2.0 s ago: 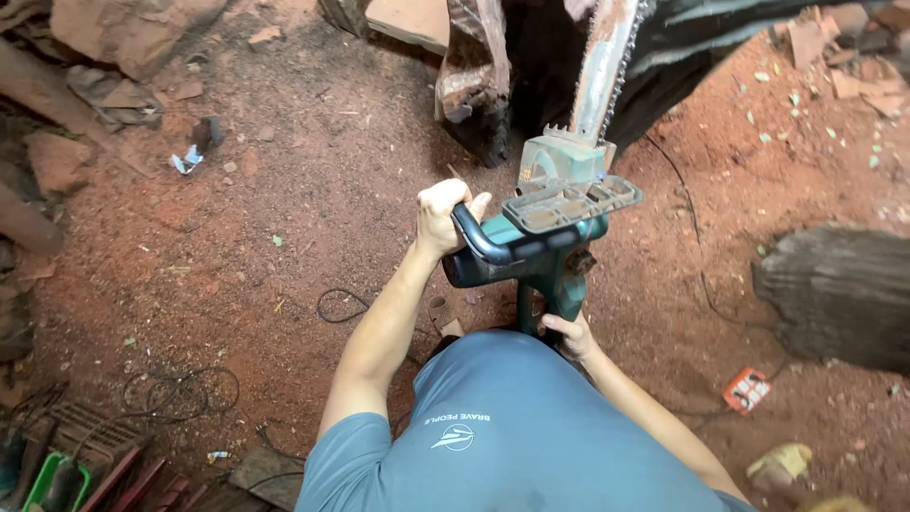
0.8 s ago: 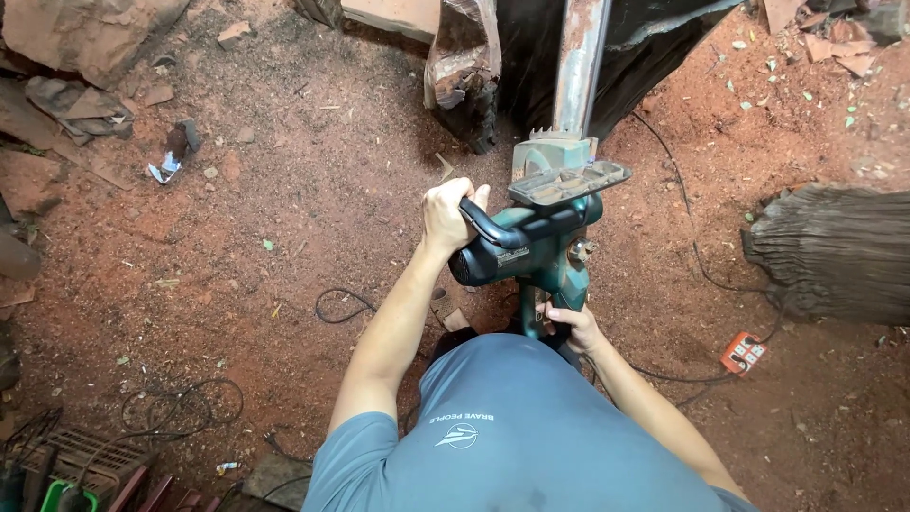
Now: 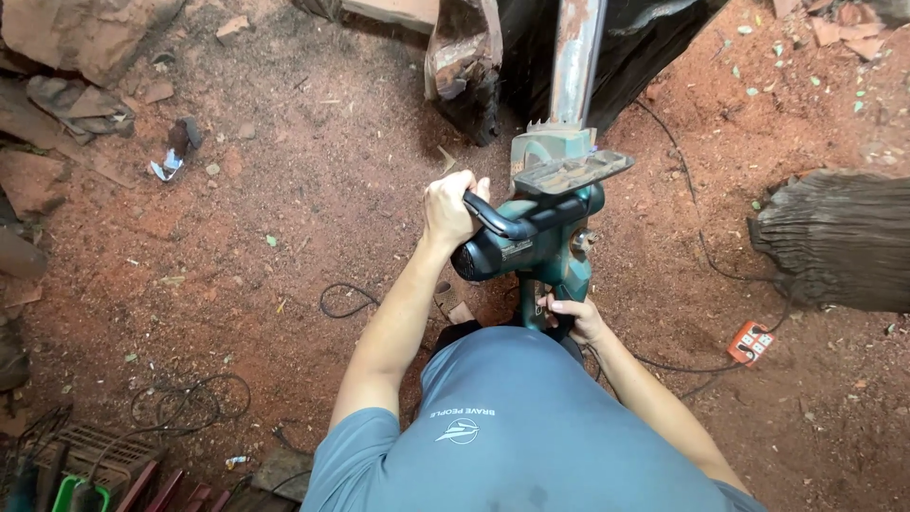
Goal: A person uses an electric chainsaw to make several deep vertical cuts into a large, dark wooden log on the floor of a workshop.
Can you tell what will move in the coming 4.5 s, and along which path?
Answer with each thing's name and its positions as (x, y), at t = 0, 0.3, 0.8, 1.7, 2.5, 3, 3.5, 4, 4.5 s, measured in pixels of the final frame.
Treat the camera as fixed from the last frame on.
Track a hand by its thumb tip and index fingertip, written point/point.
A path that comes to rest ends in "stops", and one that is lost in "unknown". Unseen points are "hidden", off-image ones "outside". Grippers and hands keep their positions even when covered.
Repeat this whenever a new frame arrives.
teal electric chainsaw: (547, 195) (545, 196) (540, 193) (543, 190) (544, 186) (551, 191) (526, 203) (567, 211) (632, 192)
left hand: (486, 181)/(466, 202) (483, 182)/(464, 202) (477, 180)/(459, 201) (508, 257)/(483, 231) (560, 211)/(529, 208) (579, 217)/(542, 217) (554, 235)/(523, 238) (604, 250)/(573, 249) (679, 227)/(648, 234)
right hand: (553, 306)/(550, 306) (551, 306)/(548, 306) (547, 306)/(545, 308) (536, 314)/(536, 310) (539, 306)/(538, 303) (548, 310)/(549, 306) (524, 310)/(533, 321) (546, 318)/(555, 318) (605, 309)/(605, 288)

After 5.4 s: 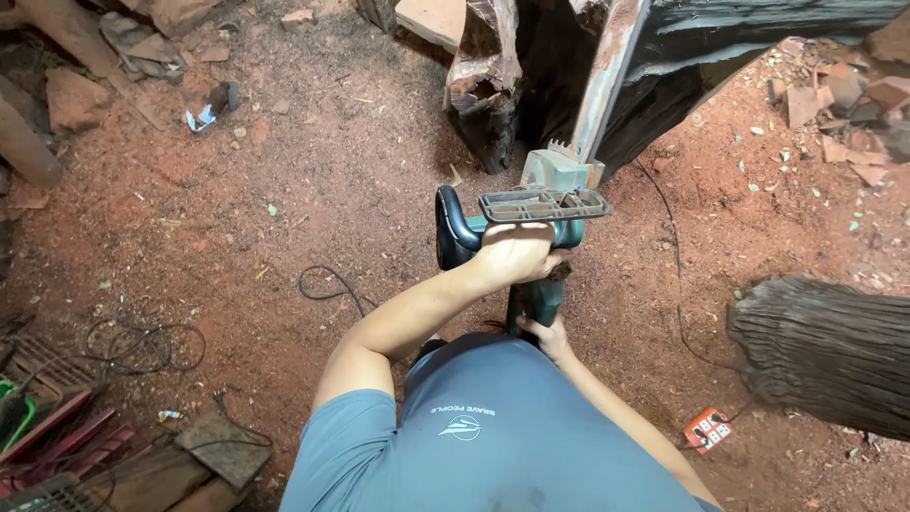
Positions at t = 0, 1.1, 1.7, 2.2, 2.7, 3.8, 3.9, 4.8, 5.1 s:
teal electric chainsaw: (552, 208) (557, 185) (634, 185) (642, 193) (645, 189) (569, 192) (564, 195) (547, 173) (543, 174)
left hand: (567, 255)/(542, 243) (578, 215)/(543, 208) (613, 195)/(588, 201) (604, 188)/(590, 195) (603, 188)/(591, 199) (593, 224)/(575, 210) (584, 233)/(569, 224) (566, 207)/(548, 200) (561, 210)/(547, 199)
right hand: (515, 311)/(521, 297) (543, 301)/(554, 292) (684, 305)/(687, 301) (679, 317)/(696, 316) (673, 314)/(699, 316) (540, 300)/(544, 303) (537, 298)/(544, 297) (525, 290)/(525, 285) (527, 295)/(528, 287)

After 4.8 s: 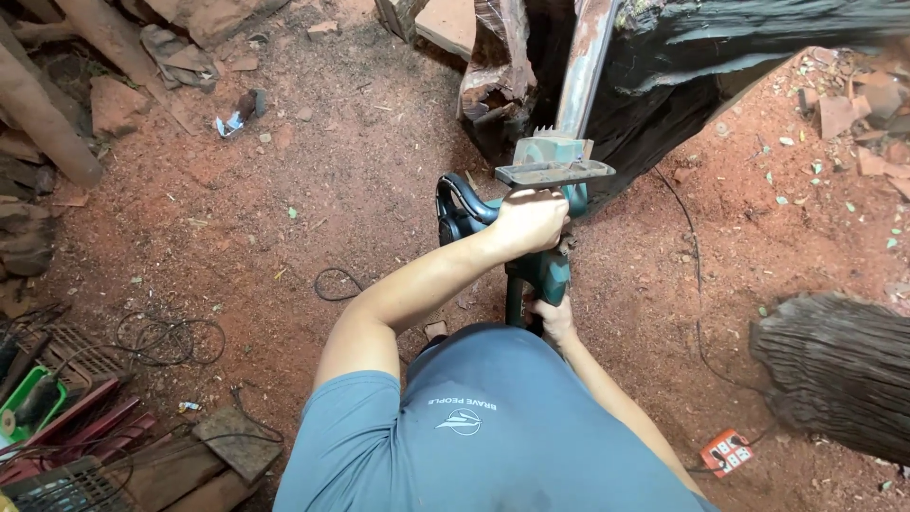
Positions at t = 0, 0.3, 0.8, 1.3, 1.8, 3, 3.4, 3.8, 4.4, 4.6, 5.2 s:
teal electric chainsaw: (549, 186) (545, 187) (536, 200) (525, 203) (520, 199) (522, 198) (523, 196) (534, 194) stops
left hand: (565, 221)/(548, 214) (561, 223)/(546, 212) (474, 186)/(460, 192) (473, 191)/(454, 198) (475, 189)/(458, 192) (480, 190)/(459, 196) (481, 189)/(463, 193) (494, 187)/(478, 188) stops
right hand: (526, 302)/(526, 297) (528, 307)/(529, 299) (521, 314)/(523, 303) (517, 319)/(517, 308) (511, 313)/(507, 301) (505, 309)/(499, 300) (506, 311)/(499, 296) (510, 310)/(505, 296) (513, 308)/(508, 293) (516, 306)/(510, 292) (520, 310)/(517, 299)

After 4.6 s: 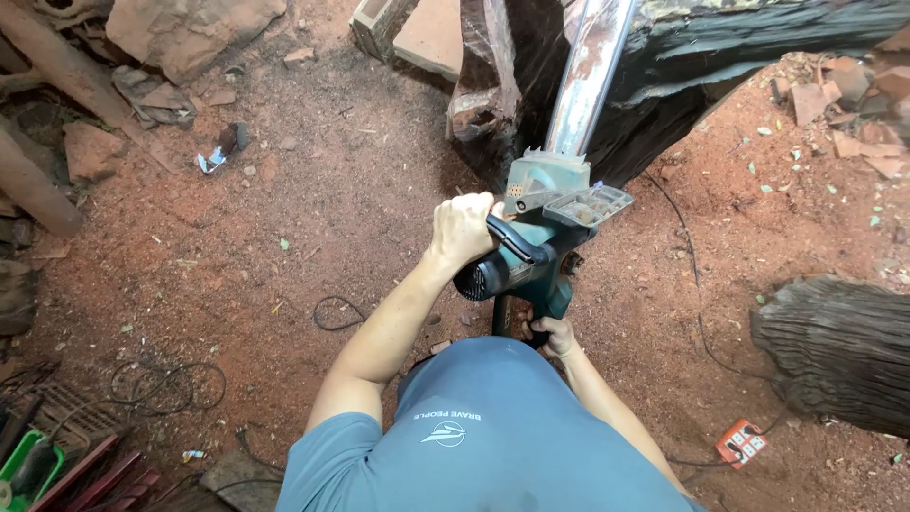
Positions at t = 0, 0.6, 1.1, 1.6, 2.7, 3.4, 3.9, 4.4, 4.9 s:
teal electric chainsaw: (542, 213) (544, 213) (545, 214) (548, 213) (546, 215) (544, 216) (536, 214) (519, 238) (526, 227)
left hand: (500, 208)/(485, 213) (500, 211)/(482, 216) (495, 206)/(477, 215) (492, 205)/(474, 216) (491, 210)/(472, 222) (486, 212)/(471, 224) (476, 208)/(461, 222) (458, 226)/(438, 235) (468, 211)/(447, 221)
right hand: (533, 330)/(525, 316) (537, 333)/(533, 322) (538, 332)/(532, 321) (538, 332)/(536, 321) (543, 333)/(541, 320) (547, 331)/(545, 319) (536, 331)/(536, 320) (503, 348)/(505, 344) (508, 326)/(511, 318)

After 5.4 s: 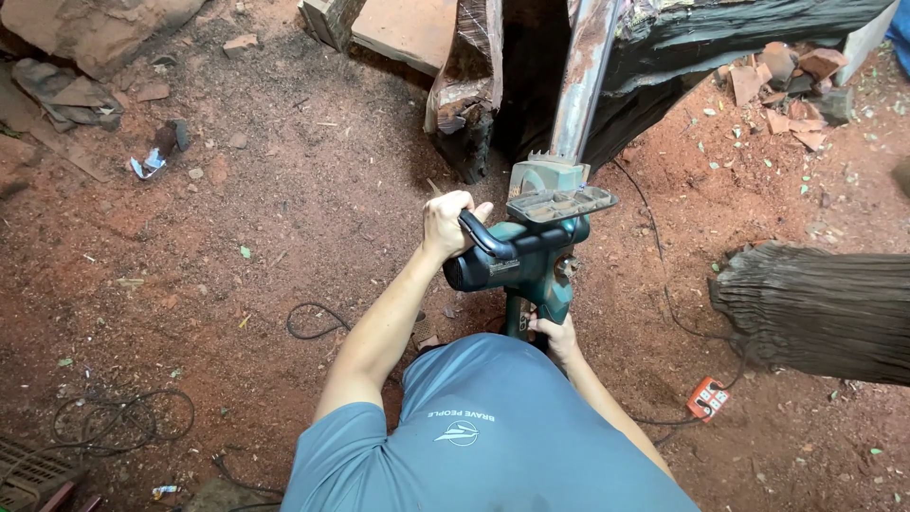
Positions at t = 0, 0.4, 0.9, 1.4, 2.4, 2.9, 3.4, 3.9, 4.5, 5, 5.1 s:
teal electric chainsaw: (542, 218) (535, 214) (534, 211) (532, 210) (546, 228) (535, 244) (597, 216) (639, 223) (632, 225) stops
left hand: (487, 204)/(464, 218) (482, 204)/(460, 218) (478, 198)/(454, 212) (474, 199)/(453, 215) (548, 282)/(525, 253) (542, 284)/(505, 274) (597, 235)/(564, 230) (632, 227)/(602, 234) stops
right hand: (528, 324)/(530, 316) (528, 324)/(528, 317) (527, 324)/(528, 314) (525, 324)/(526, 315) (519, 337)/(524, 328) (479, 356)/(493, 327) (619, 340)/(611, 336) (697, 346)/(681, 363) (687, 342)/(672, 359) stops

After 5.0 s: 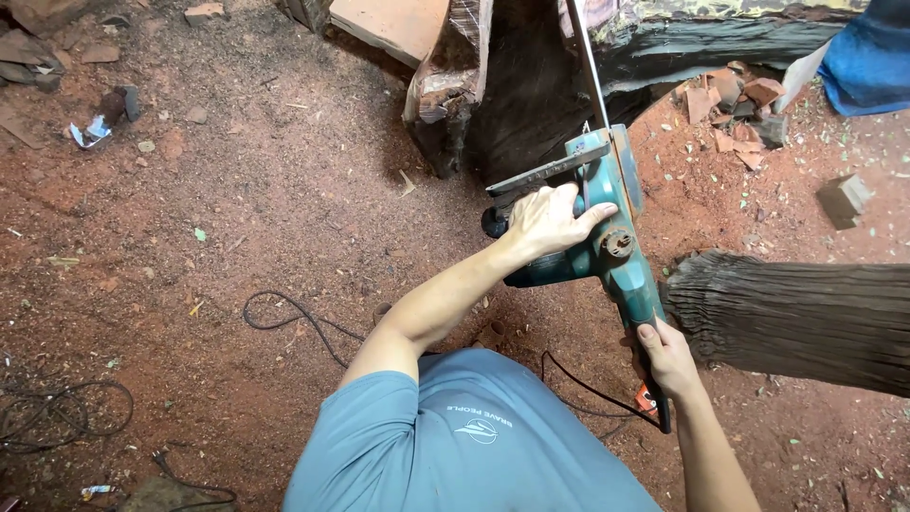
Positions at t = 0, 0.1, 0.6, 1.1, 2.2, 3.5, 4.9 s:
teal electric chainsaw: (601, 208) (600, 209) (553, 220) (537, 205) stops
left hand: (607, 204)/(574, 211) (606, 205)/(573, 211) (567, 233)/(534, 234) (567, 236)/(540, 235) (564, 235)/(543, 233) (578, 238)/(555, 235) (568, 231)/(547, 229)
right hand: (644, 323)/(629, 337) (645, 323)/(627, 339) (563, 330)/(571, 318) (516, 303)/(526, 304) (511, 307)/(516, 302) (531, 313)/(533, 308) (524, 309)/(525, 302)

